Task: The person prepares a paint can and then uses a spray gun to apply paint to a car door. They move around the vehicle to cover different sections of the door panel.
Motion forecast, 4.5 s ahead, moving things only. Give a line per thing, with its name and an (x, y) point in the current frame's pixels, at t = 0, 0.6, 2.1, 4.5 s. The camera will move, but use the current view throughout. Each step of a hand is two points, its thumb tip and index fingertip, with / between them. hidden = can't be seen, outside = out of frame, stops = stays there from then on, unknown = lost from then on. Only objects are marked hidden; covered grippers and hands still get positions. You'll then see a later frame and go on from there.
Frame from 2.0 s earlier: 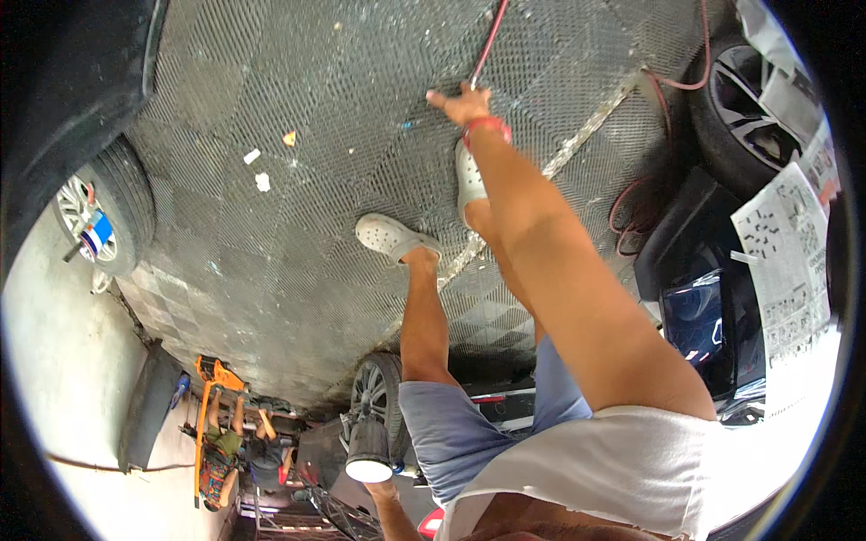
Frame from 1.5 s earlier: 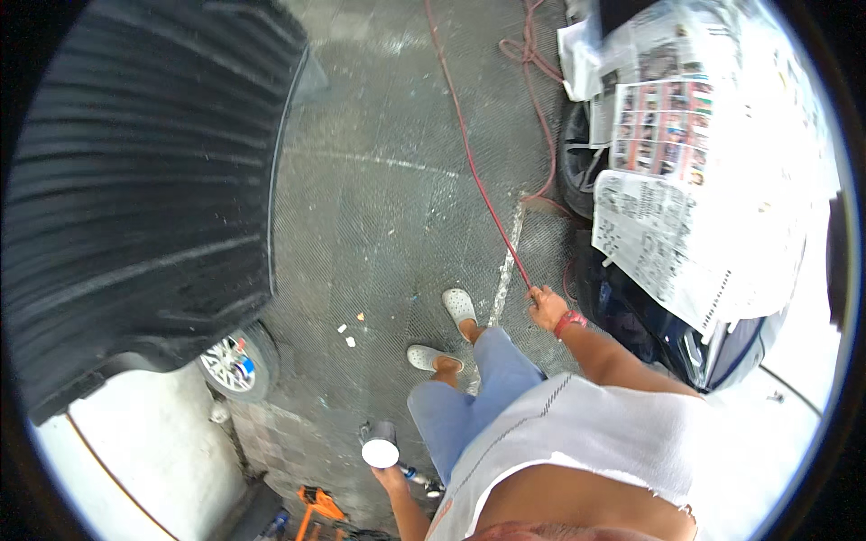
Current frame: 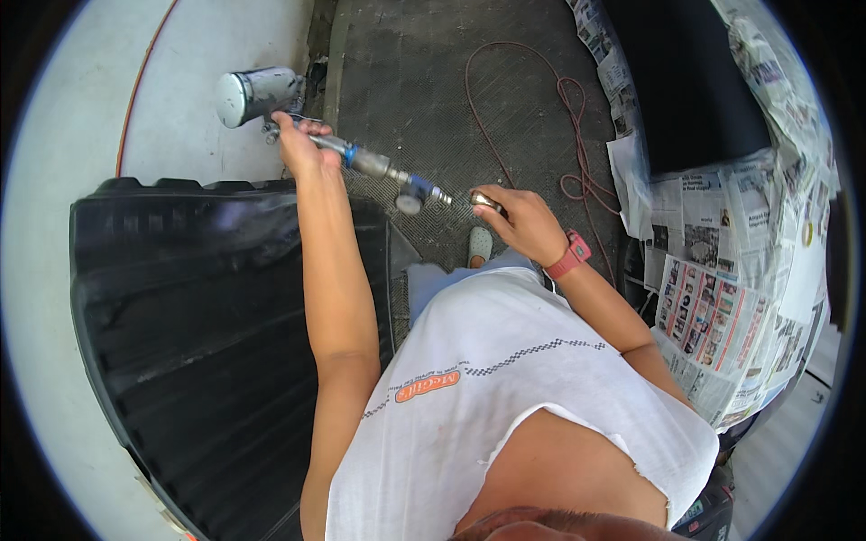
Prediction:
metal paint spray gun with cup: (277, 108) (286, 10) outside outside
red air hose: (575, 135) outside outside outside
left hand: (273, 117)/(295, 121) (281, 13)/(299, 18) outside unknown
right hand: (482, 211)/(479, 195) (398, 42)/(404, 44) outside outside

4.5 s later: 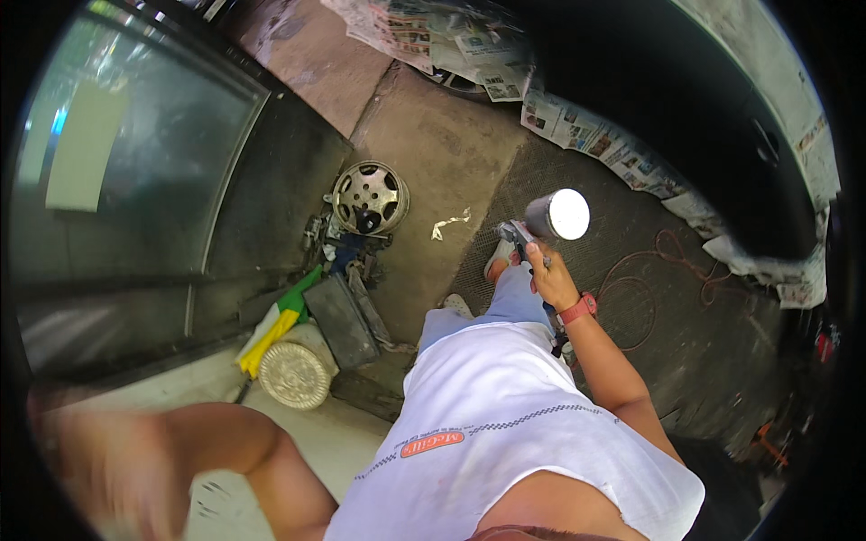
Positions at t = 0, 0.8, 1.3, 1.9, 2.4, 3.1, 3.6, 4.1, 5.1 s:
metal paint spray gun with cup: (539, 227) (499, 113) (525, 89) (470, 41) (465, 43) (458, 33) (460, 37) (461, 41) (468, 51)
red air hose: (655, 253) (638, 177) (645, 171) (608, 130) stops
right hand: (527, 244)/(516, 234) (495, 117)/(492, 133) (515, 98)/(511, 92) (457, 43)/(456, 56) (446, 47)/(451, 64) (441, 35)/(445, 54) (444, 39)/(446, 57) (443, 41)/(446, 63) (456, 53)/(460, 53)

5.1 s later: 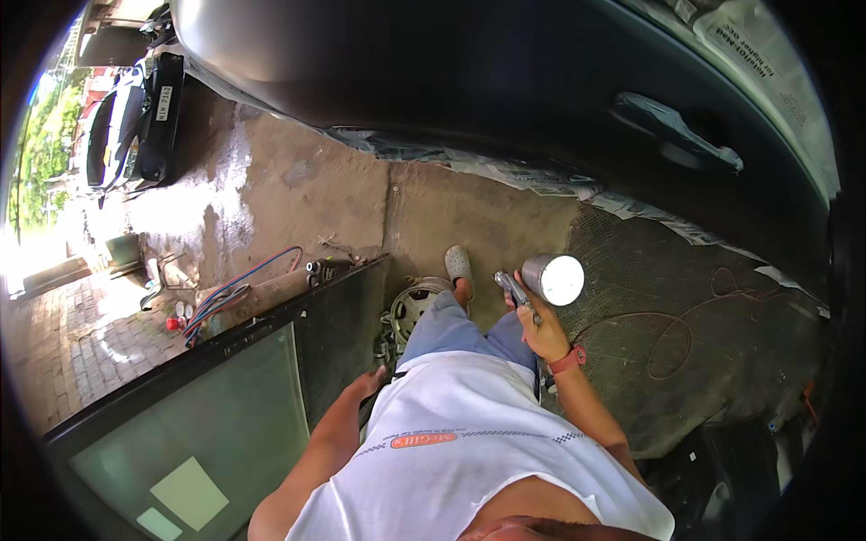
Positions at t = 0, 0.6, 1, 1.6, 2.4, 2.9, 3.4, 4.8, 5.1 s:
metal paint spray gun with cup: (533, 283) (526, 281) (517, 279) (525, 277) (481, 274) (490, 287) (536, 274) (354, 187) (408, 193)
red air hose: (674, 318) (674, 318) (674, 318) (674, 318) (674, 318) (674, 318) (674, 318) (603, 366) (618, 350)
left hand: (392, 361)/(386, 368) (473, 331)/(460, 321) (470, 366)/(449, 354) (519, 337)/(527, 325) (483, 337)/(491, 333) (465, 348)/(472, 331) (432, 340)/(419, 334) (397, 263)/(404, 257) (428, 271)/(439, 262)
right hand: (521, 307)/(521, 277) (517, 304)/(511, 284) (511, 299)/(506, 275) (510, 301)/(509, 275) (459, 295)/(465, 262) (473, 305)/(476, 279) (520, 294)/(521, 271) (332, 219)/(342, 192) (381, 218)/(389, 196)

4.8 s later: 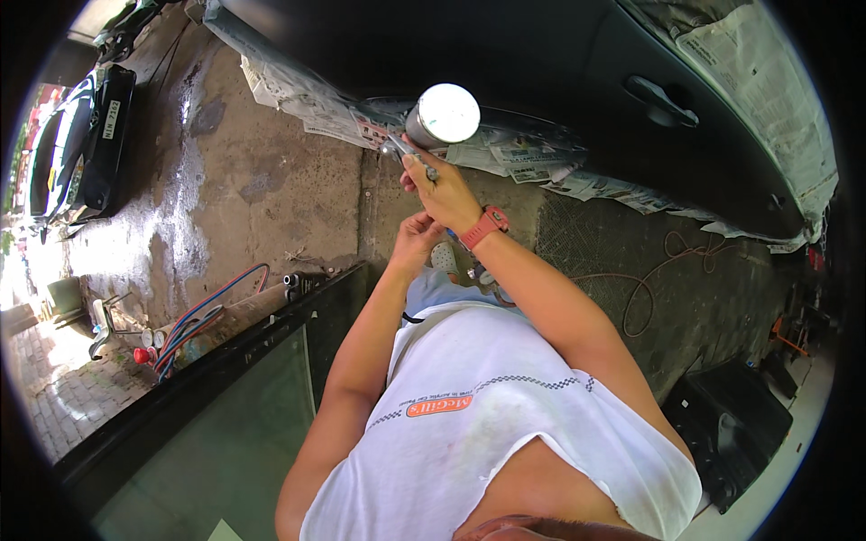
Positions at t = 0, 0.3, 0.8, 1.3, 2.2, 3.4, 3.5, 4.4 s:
metal paint spray gun with cup: (428, 133) (488, 137) (651, 219) (433, 85) (657, 126) (297, 171) (329, 157) (576, 186)
red air hose: (643, 281) (633, 270) (645, 286) (639, 276) (691, 251) (641, 297) (637, 299) (634, 203)
left hand: (445, 222)/(450, 218) (481, 225)/(487, 219) (442, 266)/(437, 258) (412, 269)/(406, 268) (421, 257)/(417, 256) (316, 183)/(317, 173) (354, 175)/(349, 165) (447, 276)/(439, 269)
right hand: (406, 162)/(404, 142) (466, 157)/(457, 146) (642, 217)/(614, 218) (399, 115)/(394, 107) (660, 130)/(614, 130) (425, 267)/(422, 207) (425, 250)/(421, 179) (546, 213)/(554, 179)

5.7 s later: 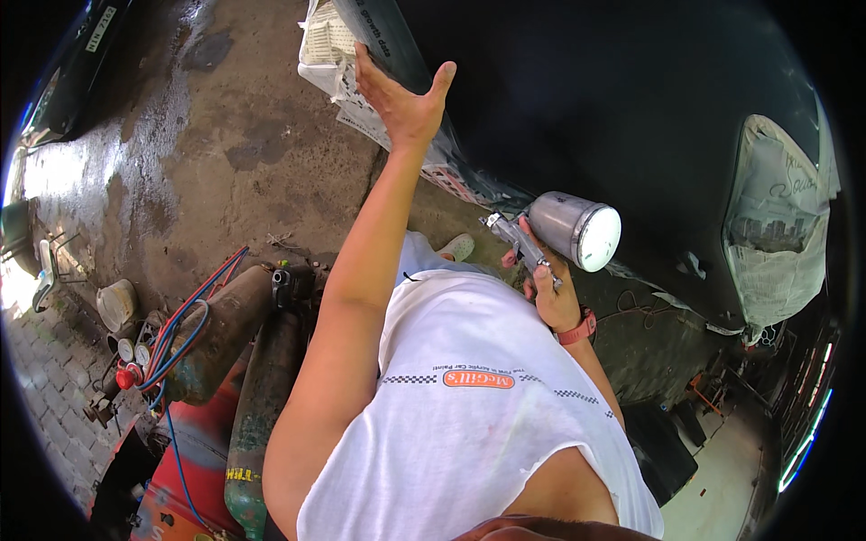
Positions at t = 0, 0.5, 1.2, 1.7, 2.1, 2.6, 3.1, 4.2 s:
metal paint spray gun with cup: (552, 237) (552, 231) (553, 231) (554, 232) (551, 232) (551, 234) (568, 224) (567, 207)
left hand: (455, 69)/(358, 48) (378, 76)/(348, 62) (408, 89)/(333, 88) (409, 60)/(328, 65) (446, 76)/(432, 45) (453, 90)/(432, 62) (441, 47)/(356, 38) (436, 35)/(322, 28)
right hand: (539, 264)/(526, 224) (538, 259)/(524, 222) (541, 258)/(527, 220) (541, 260)/(526, 223) (540, 262)/(524, 226) (539, 261)/(524, 226) (550, 250)/(538, 211) (552, 235)/(533, 190)

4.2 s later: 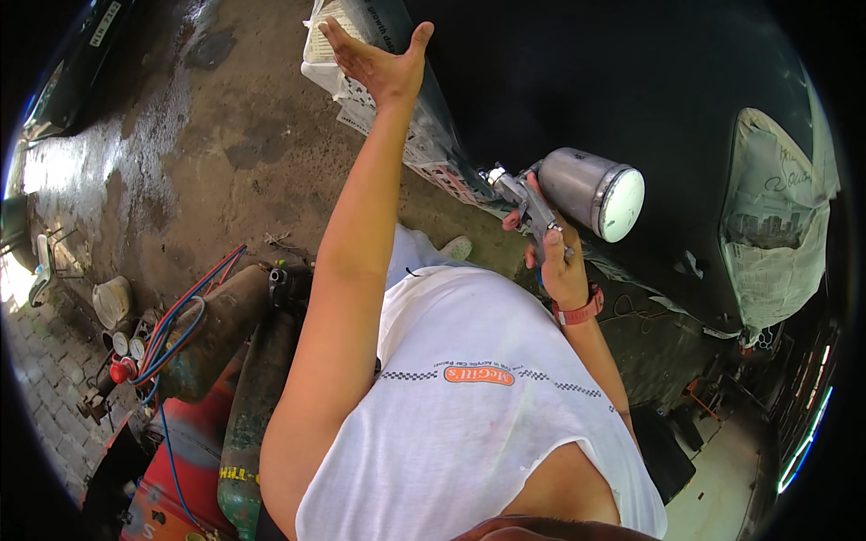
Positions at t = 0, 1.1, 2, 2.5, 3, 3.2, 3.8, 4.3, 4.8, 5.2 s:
metal paint spray gun with cup: (566, 197) (555, 213) (567, 250) (601, 258) (553, 263) (545, 263) (444, 225) (335, 165) (325, 194) (326, 191)
red air hose: (624, 311) (624, 311) (666, 367) hidden hidden hidden (414, 285) (237, 237) hidden hidden
left hand: (438, 33)/(328, 24) (440, 34)/(334, 21) (512, 309)/(510, 294) (426, 114)/(400, 63) (388, 134)/(417, 107) (389, 99)/(425, 69) (331, 231)/(341, 236) (256, 193)/(252, 184) (257, 201)/(254, 200) (240, 202)/(261, 203)
right hand: (552, 224)/(532, 182) (541, 245)/(524, 202) (560, 284)/(540, 255) (593, 278)/(579, 242) (544, 269)/(528, 238) (533, 261)/(522, 232) (419, 216)/(417, 192) (305, 157)/(298, 141) (301, 169)/(292, 162) (297, 185)/(306, 157)

